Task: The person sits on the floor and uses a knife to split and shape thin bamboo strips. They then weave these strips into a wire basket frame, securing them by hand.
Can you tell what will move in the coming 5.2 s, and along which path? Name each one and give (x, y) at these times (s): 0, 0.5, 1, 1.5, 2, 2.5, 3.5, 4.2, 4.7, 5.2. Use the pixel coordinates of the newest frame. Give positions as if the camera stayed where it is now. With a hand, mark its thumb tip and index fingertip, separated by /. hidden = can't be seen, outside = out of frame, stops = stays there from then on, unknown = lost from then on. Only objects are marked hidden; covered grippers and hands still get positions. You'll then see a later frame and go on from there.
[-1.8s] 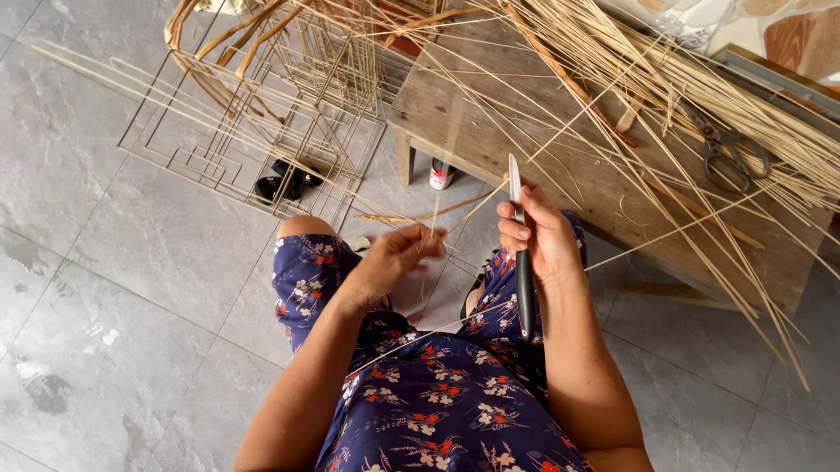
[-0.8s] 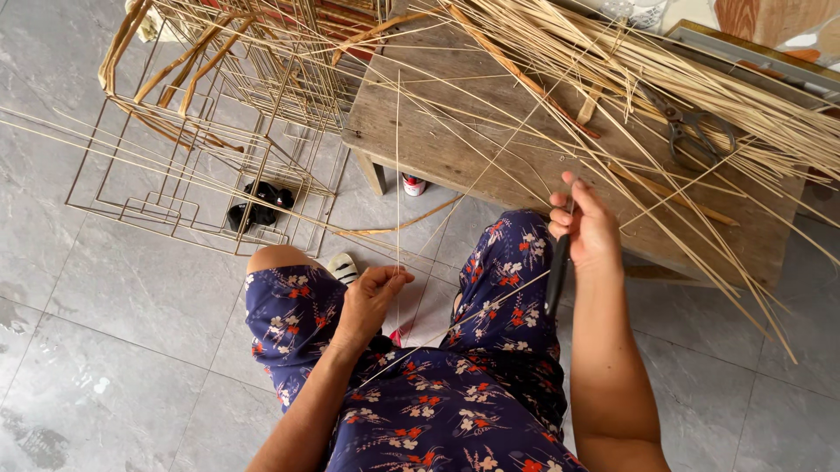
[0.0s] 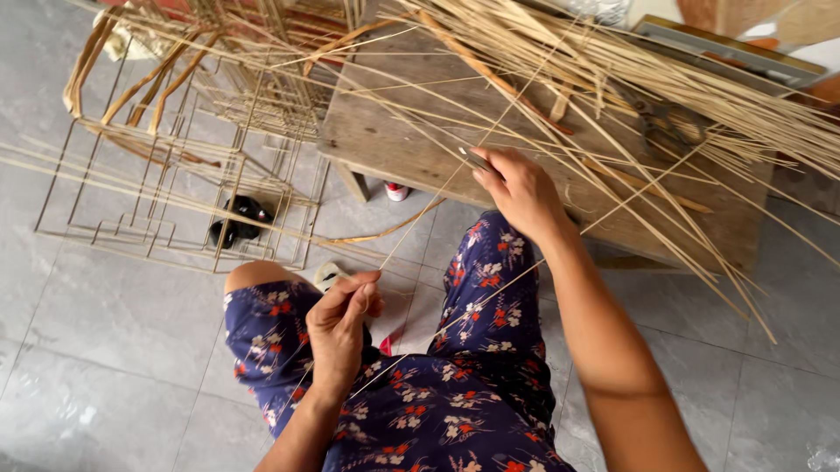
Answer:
black-handled knife: (491, 169) (529, 173) stops
dark metal scissors: (654, 115) (654, 115) (651, 115) (690, 94) (459, 300) (405, 287) (474, 228) (668, 261) (639, 201) (620, 210)
short thin bamboo strip: (330, 254) (290, 278) (261, 293) (275, 284) (275, 285) (259, 317) (257, 199) (350, 189) (416, 221) (539, 222)
left hand: (374, 288)/(380, 277) (345, 271)/(351, 257) (337, 262)/(332, 260) (324, 256)/(325, 251) (320, 260)/(324, 254) (336, 319)/(319, 295) (264, 225)/(276, 206) (350, 201)/(357, 185) (420, 223)/(423, 220) (427, 248)/(404, 209)
right hand: (476, 177)/(468, 161) (546, 131)/(547, 106) (662, 123)/(672, 98) (698, 78)/(707, 57) (478, 289)/(462, 248) (426, 310)/(414, 259) (478, 239)/(471, 215) (656, 262)/(678, 254) (643, 206)/(654, 194) (540, 250)/(527, 242)

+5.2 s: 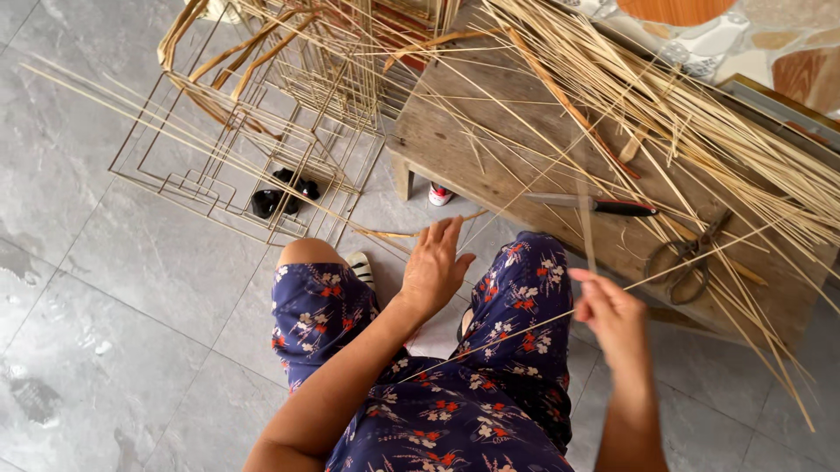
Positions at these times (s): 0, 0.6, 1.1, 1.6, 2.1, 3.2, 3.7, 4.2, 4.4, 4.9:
black-handled knife: (593, 203) (593, 203) (593, 203) (593, 203) (593, 209) (490, 298) (458, 293) (462, 291) (484, 281) (693, 279)
short thin bamboo strip: (589, 256) (595, 238) (619, 227) (484, 158) hidden hidden hidden hidden hidden hidden
long thin bamboo strip: (492, 220) (492, 220) (401, 252) (333, 242) (361, 244) (438, 227) (433, 224) (447, 226) (467, 247) (384, 253)
left hand: (472, 258)/(459, 215) (459, 272)/(444, 244) (383, 285)/(400, 275) (323, 276)/(340, 253) (346, 276)/(366, 254) (413, 257)/(439, 241) (413, 256)/(433, 242) (424, 258)/(446, 246) (431, 267)/(449, 259) (334, 285)/(345, 278)
right hand: (585, 285)/(573, 273) (599, 262)/(587, 251) (612, 241)/(604, 233) (501, 163)/(502, 152) (606, 217)/(599, 198) (469, 288)/(467, 263) (439, 277)/(440, 281) (431, 281)/(434, 284) (456, 268)/(455, 274) (745, 223)/(728, 239)

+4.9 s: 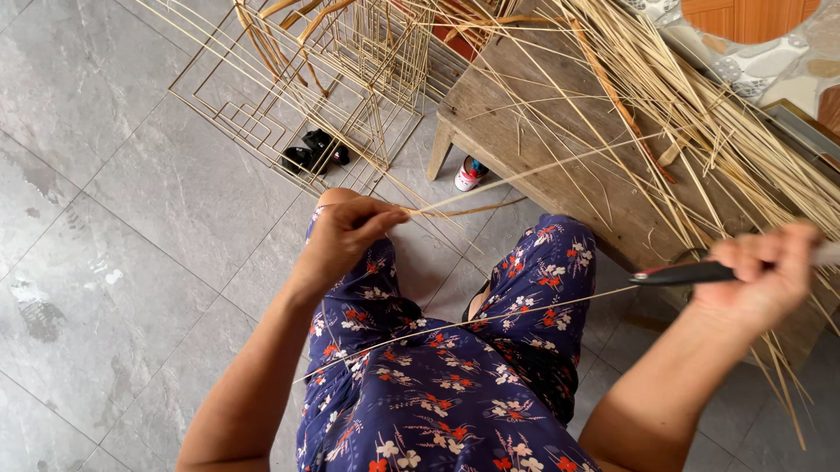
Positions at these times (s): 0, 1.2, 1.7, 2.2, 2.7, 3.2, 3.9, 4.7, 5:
black-handled knife: (742, 269) (573, 254) (533, 246) (538, 247) (553, 239) (598, 227) (571, 240) (549, 209) (672, 178)
long thin bamboo strip: (440, 205) (390, 206) (503, 215) (477, 222) (451, 246) (420, 255) (337, 249) (323, 273) (336, 268)
left hand: (399, 217)/(407, 215) (297, 245)/(304, 239) (354, 260)/(368, 248) (461, 227)/(471, 221) (428, 256)/(438, 250) (382, 269)/(392, 263) (336, 255)/(342, 242) (356, 266)/(360, 254) (337, 275)/(345, 262)
right hand: (802, 223)/(783, 235) (579, 229)/(558, 186) (530, 226)/(508, 194) (518, 243)/(518, 200) (538, 229)/(537, 197) (594, 205)/(590, 181) (567, 222)/(578, 162) (548, 212)/(545, 167) (653, 170)/(673, 128)

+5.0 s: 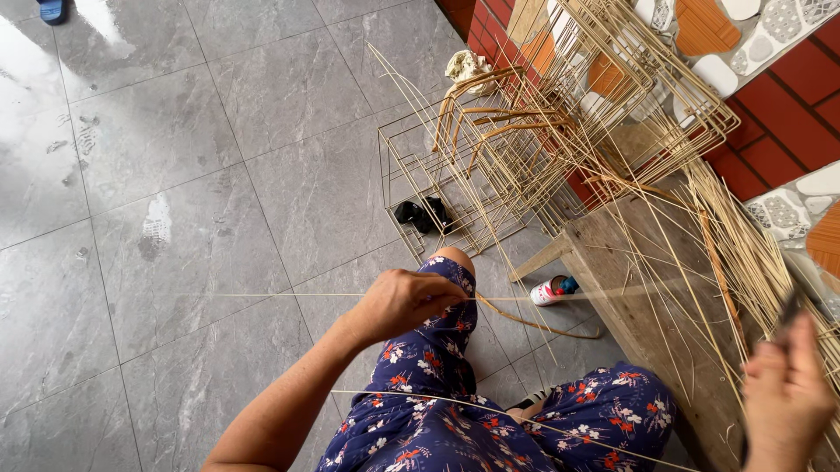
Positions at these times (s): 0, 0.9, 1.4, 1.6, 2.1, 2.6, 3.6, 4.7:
black-handled knife: (777, 361) (595, 339) (601, 330) (620, 336) (626, 376) (605, 365) (724, 369) (579, 365)
long thin bamboo strip: (453, 298) (505, 302) (504, 307) (498, 307) (498, 320) (506, 331) (467, 296) (567, 296)
left hand: (452, 303)/(461, 296) (490, 300)/(497, 305) (491, 307)/(499, 309) (490, 305)/(497, 308) (507, 318)/(514, 318) (508, 332)/(512, 332) (469, 305)/(480, 301) (578, 314)/(583, 298)
right hand: (753, 348)/(783, 320) (591, 333)/(636, 276) (599, 319)/(624, 275) (629, 318)/(655, 280) (637, 354)/(632, 303) (599, 343)/(595, 316) (737, 344)/(753, 319) (564, 341)/(560, 351)

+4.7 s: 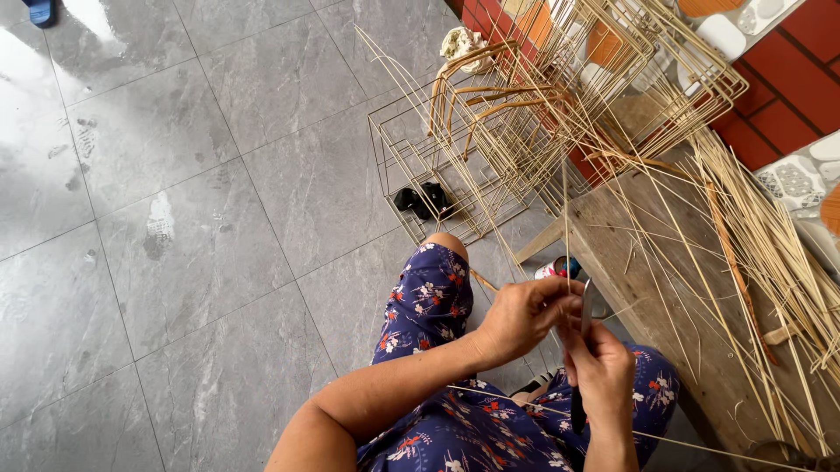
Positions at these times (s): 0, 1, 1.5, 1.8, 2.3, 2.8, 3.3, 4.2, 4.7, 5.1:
black-handled knife: (583, 351) (583, 365) (629, 351) (682, 359) (700, 367) (753, 383) (820, 429) (555, 327) (557, 298) (565, 236)
long thin bamboo strip: (568, 282) (595, 322) (639, 319) (655, 324) (668, 331) (590, 327) (414, 260) (490, 201) (515, 241) (547, 222)
left hand: (580, 301)/(585, 284) (538, 329)/(546, 324) (516, 323)/(523, 320) (467, 311)/(476, 308) (453, 313)/(467, 301) (442, 309)/(455, 309) (391, 267)/(402, 271) (477, 154)/(489, 147) (507, 118)/(503, 100) (456, 348)/(420, 258)
right hand: (567, 327)/(563, 337) (574, 340)/(573, 314) (622, 333)/(620, 315) (681, 337)/(678, 323) (700, 344)/(699, 333) (762, 355)/(764, 347) outside (530, 300)/(519, 286) (537, 269)/(519, 272) (543, 227)/(534, 225)

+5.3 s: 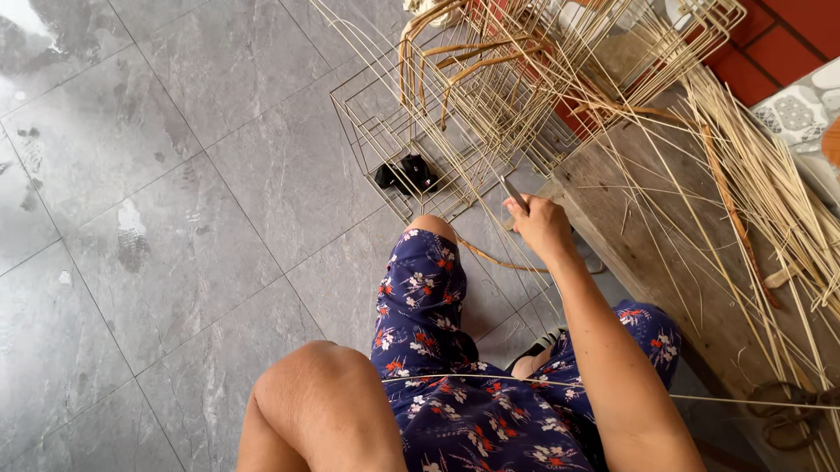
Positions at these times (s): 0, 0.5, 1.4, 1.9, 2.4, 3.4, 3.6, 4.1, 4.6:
black-handled knife: (528, 212) (522, 218) (673, 441) (648, 451) (746, 440) (646, 365) (618, 364) (594, 352) (627, 356)
long thin bamboo strip: (630, 392) (630, 392) (665, 397) (667, 397) (662, 383) (611, 300) (631, 309) (591, 316) (606, 327)
left hand: (436, 390)/(387, 308) outside/(348, 426) (664, 469)/(693, 436) (553, 380)/(554, 378) (510, 335)/(526, 335) (566, 310)/(575, 311) (573, 319)/(582, 312) (545, 325)/(549, 325) (557, 343)/(558, 345)
right hand: (510, 203)/(511, 208) (507, 210)/(514, 207) (678, 407)/(654, 393) (665, 420)/(647, 400) (753, 408)/(733, 398) (673, 343)/(626, 301) (623, 345)/(617, 305) (585, 343)/(588, 310) (623, 340)/(623, 314)

